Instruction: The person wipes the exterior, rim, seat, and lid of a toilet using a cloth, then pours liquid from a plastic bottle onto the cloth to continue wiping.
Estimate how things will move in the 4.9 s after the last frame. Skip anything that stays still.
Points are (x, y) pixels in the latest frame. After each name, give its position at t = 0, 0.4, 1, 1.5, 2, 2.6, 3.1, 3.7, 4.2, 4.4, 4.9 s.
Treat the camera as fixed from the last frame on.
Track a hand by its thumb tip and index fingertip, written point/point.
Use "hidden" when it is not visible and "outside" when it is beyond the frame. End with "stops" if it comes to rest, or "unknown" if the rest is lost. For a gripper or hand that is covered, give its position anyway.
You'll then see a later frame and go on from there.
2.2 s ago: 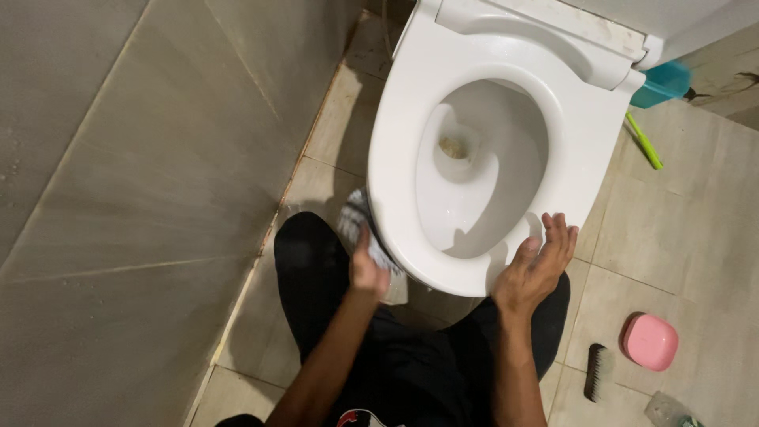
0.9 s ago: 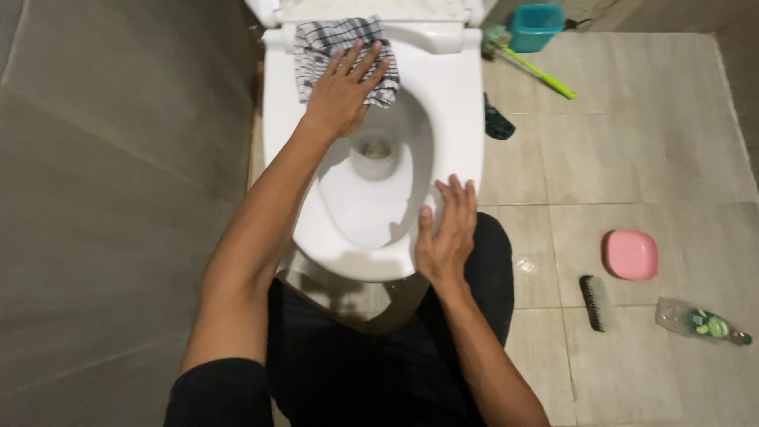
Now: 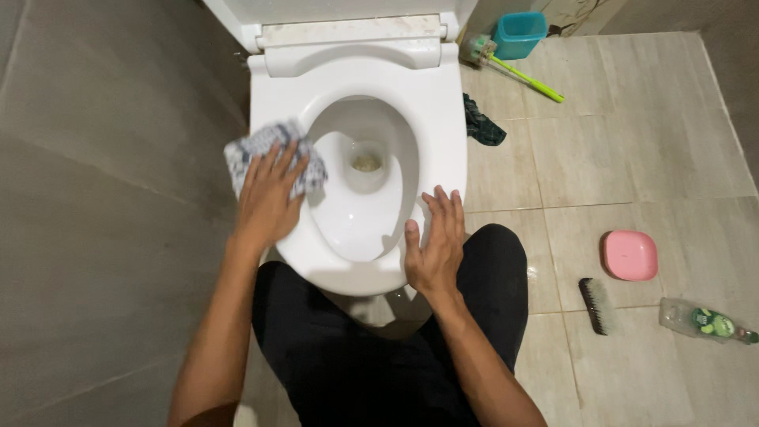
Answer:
white checkered cloth: (275, 158) (324, 260) (463, 247) (461, 265) (495, 214) (386, 71) (338, 63) (423, 185) (435, 106) (423, 205) (439, 64)
left hand: (303, 194)/(306, 155) (357, 298)/(360, 250) (480, 263)/(485, 240) (462, 243)/(480, 235) (319, 138)/(275, 101) (298, 146)/(240, 111) (301, 145)/(238, 115) stops
right hand: (410, 221)/(426, 196) (416, 220)/(421, 192) (567, 230)/(539, 200) (538, 284)/(470, 245) (507, 213)/(506, 191) (385, 112)/(359, 71) (345, 97)/(314, 63) (421, 212)/(416, 172) (433, 140)/(432, 101) (418, 232)/(411, 194) (440, 100)/(443, 65)

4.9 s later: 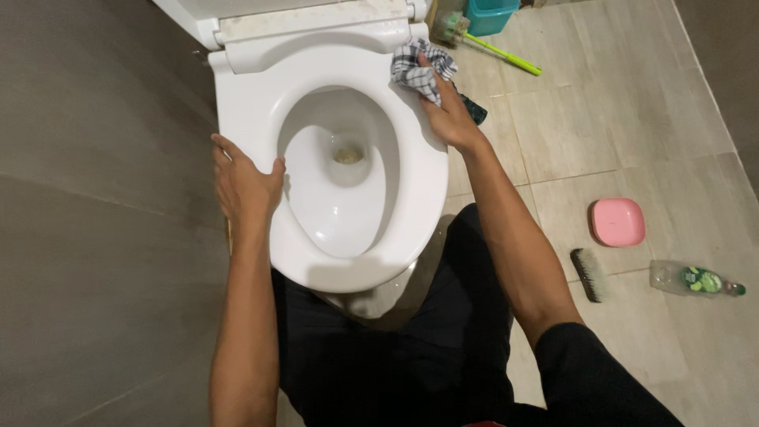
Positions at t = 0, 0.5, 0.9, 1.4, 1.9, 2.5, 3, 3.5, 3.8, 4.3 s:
white checkered cloth: (421, 69) (431, 228) (449, 101) (442, 177) (428, 126) outside outside outside outside outside
left hand: (282, 163)/(210, 139) (285, 167)/(214, 143) (278, 163)/(206, 140) (278, 159)/(204, 134) (272, 160)/(197, 131) (271, 159)/(199, 131) (274, 160)/(204, 136) (272, 157)/(203, 135) (272, 156)/(200, 131) (280, 158)/(207, 130)
right hand: (424, 106)/(424, 69) (414, 251)/(423, 217) (448, 123)/(443, 117) (427, 205)/(455, 167) (433, 150)/(421, 129) outside unknown

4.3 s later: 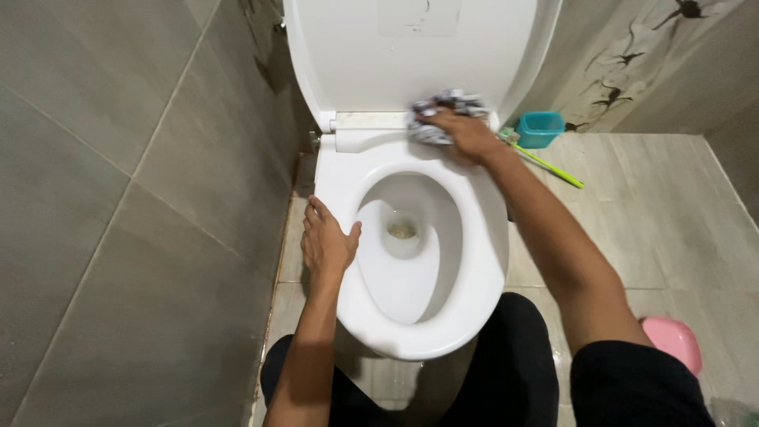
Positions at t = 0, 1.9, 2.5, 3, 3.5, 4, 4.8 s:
white checkered cloth: (446, 116) (324, 20) (356, 139) (492, 151) (504, 205) (532, 297) (662, 340)
left hand: (359, 226)/(308, 198) (360, 229)/(313, 205) (364, 236)/(317, 210) (361, 237)/(311, 212) (366, 238)/(315, 210) (375, 253)/(329, 224) (475, 378)/(457, 331)
right hand: (447, 139)/(419, 115) (305, 27)/outside (356, 157)/(341, 129) (479, 176)/(476, 138) (492, 232)/(481, 195) (526, 332)/(508, 286) (660, 340)/(642, 342)

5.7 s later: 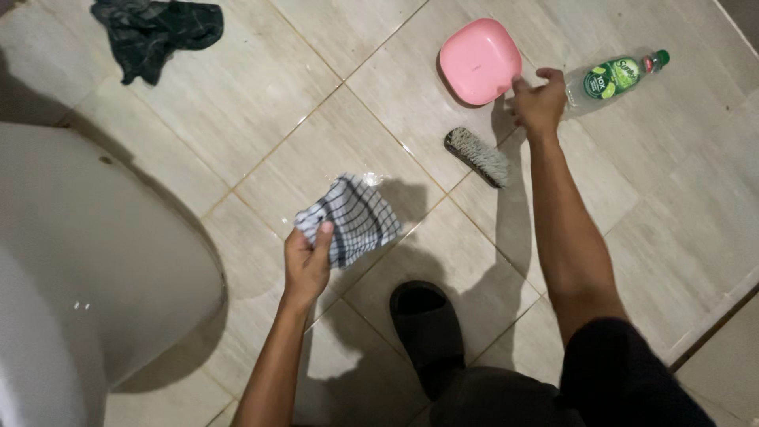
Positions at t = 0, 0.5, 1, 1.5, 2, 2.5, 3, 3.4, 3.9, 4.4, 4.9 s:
white checkered cloth: (350, 219) (367, 219) (390, 224) (382, 228) (346, 232) stops
pink plastic dish: (479, 62) (395, 146) (371, 186) stops
clear dish soap bottle with green label: (610, 81) (610, 81) (610, 81) (600, 69) (427, 209) (430, 240) (427, 237) (424, 238) (425, 240) (418, 237) (521, 80)
left hand: (328, 223)/(333, 210) (337, 214)/(339, 192) (364, 219)/(367, 204) (357, 242)/(353, 257) (401, 208)/(398, 198) (412, 219)/(435, 204) (413, 222)/(437, 207) (411, 223)/(434, 207) (413, 224)/(435, 210) (429, 219)/(424, 196) (385, 221)/(367, 197)
right hand: (515, 79)/(537, 72) (431, 158)/(439, 144) (463, 215)/(457, 198) (588, 65)/(599, 80) (465, 225)/(464, 164) (457, 245)/(473, 197) (455, 238)/(465, 192) (455, 238)/(466, 193) (455, 238)/(465, 192) (473, 269)/(459, 197) (498, 108)/(536, 68)

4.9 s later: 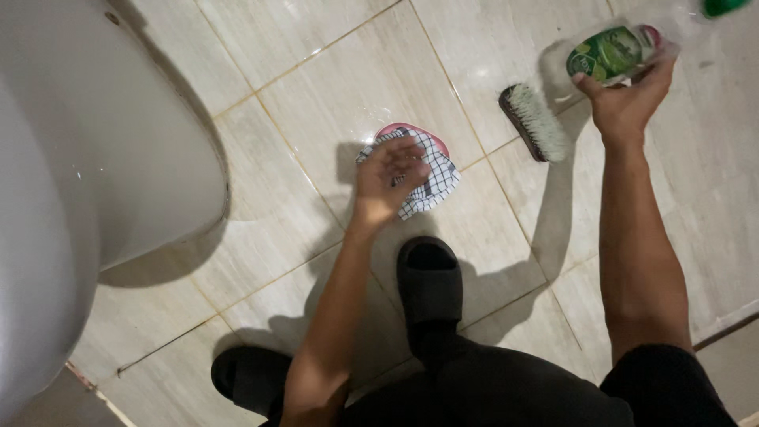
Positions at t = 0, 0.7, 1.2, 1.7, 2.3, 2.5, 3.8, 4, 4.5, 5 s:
white checkered cloth: (415, 171) (407, 175) (394, 178) (113, 220) outside outside outside outside outside outside
clear dish soap bottle with green label: (629, 50) outside stops
left hand: (427, 171)/(414, 141) (385, 175)/(360, 148) (371, 160)/(361, 144) (141, 195)/(125, 178) outside outside outside outside outside (57, 298)/outside
right hand: (577, 80)/(638, 43) (525, 135)/(553, 123) (427, 184)/(447, 156) (325, 111)/(330, 90) outside outside outside outside outside outside

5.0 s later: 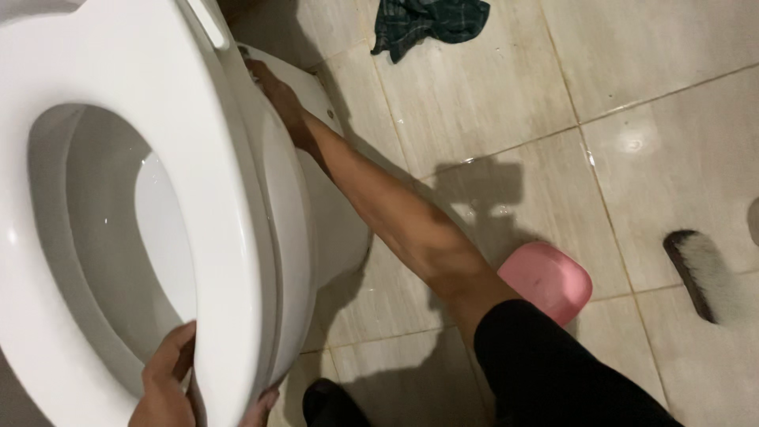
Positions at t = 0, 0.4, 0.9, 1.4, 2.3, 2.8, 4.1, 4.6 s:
white checkered cloth: (249, 62) (320, 112) (252, 7) (168, 40) (212, 190) (196, 318) (209, 311) (191, 335)
left hand: (267, 379)/(188, 325) (267, 381)/(187, 323) (265, 357)/(182, 285) (251, 354)/(171, 283) (235, 372)/(152, 285) (92, 417)/outside (123, 426)/(84, 362) (135, 410)/(103, 361)
right hand: (246, 69)/(229, 68) (310, 111)/(313, 88) outside (154, 6)/outside (227, 221)/(222, 151) (180, 394)/(154, 358) (234, 370)/(194, 352) (182, 378)/(152, 386)

